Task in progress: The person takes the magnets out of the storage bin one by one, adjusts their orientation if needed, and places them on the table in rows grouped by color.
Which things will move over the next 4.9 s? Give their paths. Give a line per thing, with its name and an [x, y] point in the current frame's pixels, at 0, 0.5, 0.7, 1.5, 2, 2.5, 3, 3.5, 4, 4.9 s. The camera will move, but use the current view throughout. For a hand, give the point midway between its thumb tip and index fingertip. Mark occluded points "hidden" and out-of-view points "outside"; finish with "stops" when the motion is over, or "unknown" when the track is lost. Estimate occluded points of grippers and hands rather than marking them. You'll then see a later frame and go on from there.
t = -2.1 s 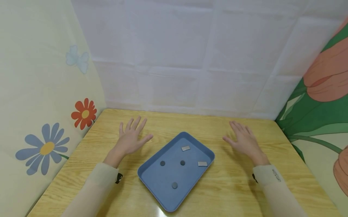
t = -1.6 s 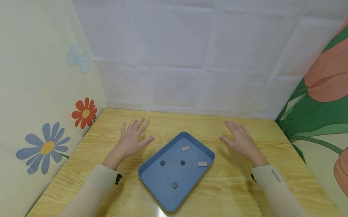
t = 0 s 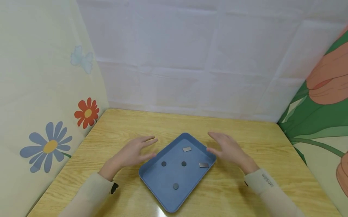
blue plastic tray: [177, 172] [177, 172] [177, 172] [177, 171] [176, 169] [176, 166] [176, 162] [176, 156] stops
silver rectangular magnet: [187, 149] [187, 149] [187, 149] [187, 149] [187, 148] [188, 146] [189, 145] [191, 142] stops
left hand: [151, 148] [151, 153] [150, 155] [148, 158] [149, 155] [150, 150] [150, 146] [145, 141] [142, 141] [143, 151]
right hand: [201, 141] [198, 147] [197, 149] [198, 148] [199, 148] [199, 147] [199, 146] stops

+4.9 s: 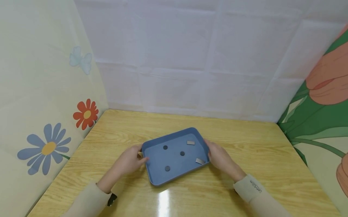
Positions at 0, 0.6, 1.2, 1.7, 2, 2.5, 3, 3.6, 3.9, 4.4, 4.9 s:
blue plastic tray: [176, 156] [175, 153] [173, 150] [171, 147] [170, 146] stops
silver rectangular magnet: [200, 161] [199, 160] [195, 160] [191, 159] [190, 159] [187, 159] stops
left hand: [143, 152] [140, 148] [139, 141] [139, 135] [138, 133] [138, 131] [139, 135] unknown
right hand: [200, 145] [201, 145] [198, 145] [196, 146] [195, 146] [193, 147] [193, 146] [192, 146] [191, 147] [185, 151] [181, 156]

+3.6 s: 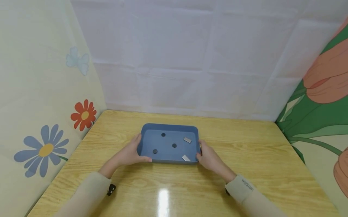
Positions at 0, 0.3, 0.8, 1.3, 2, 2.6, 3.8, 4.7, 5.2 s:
silver rectangular magnet: [186, 159] [186, 159] [186, 159] [186, 159] [185, 157] [183, 153] [184, 153] [186, 142] [190, 142]
right hand: [192, 146] [190, 147] [184, 151] [180, 156] [178, 158] [179, 153] [179, 154] [183, 144] [186, 144]

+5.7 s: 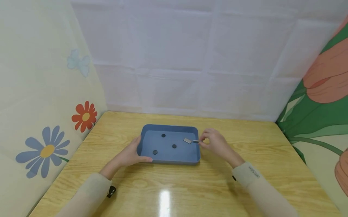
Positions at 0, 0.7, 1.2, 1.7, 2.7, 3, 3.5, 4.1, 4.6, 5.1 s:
silver rectangular magnet: [196, 141] [211, 138] [217, 137] [217, 138] [214, 139] stops
right hand: [193, 144] [208, 140] [213, 139] [213, 140] [209, 140] [208, 140] [208, 140] [207, 140] [208, 139] [207, 134]

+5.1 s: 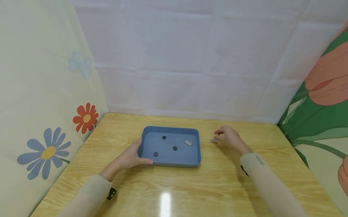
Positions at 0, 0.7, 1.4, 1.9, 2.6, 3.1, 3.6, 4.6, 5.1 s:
right hand: [208, 136] [196, 134] [188, 138] [183, 142] [183, 145] [184, 146] [184, 147] [182, 140] [185, 138]

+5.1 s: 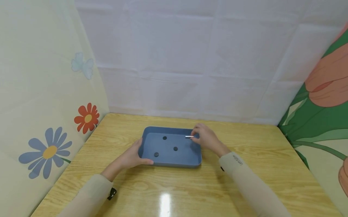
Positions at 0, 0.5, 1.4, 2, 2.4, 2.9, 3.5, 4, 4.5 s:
silver rectangular magnet: [189, 137] [200, 134] [218, 135] [223, 138] [227, 139] [233, 142] stops
right hand: [186, 139] [196, 136] [215, 137] [220, 139] [224, 140] [230, 143] stops

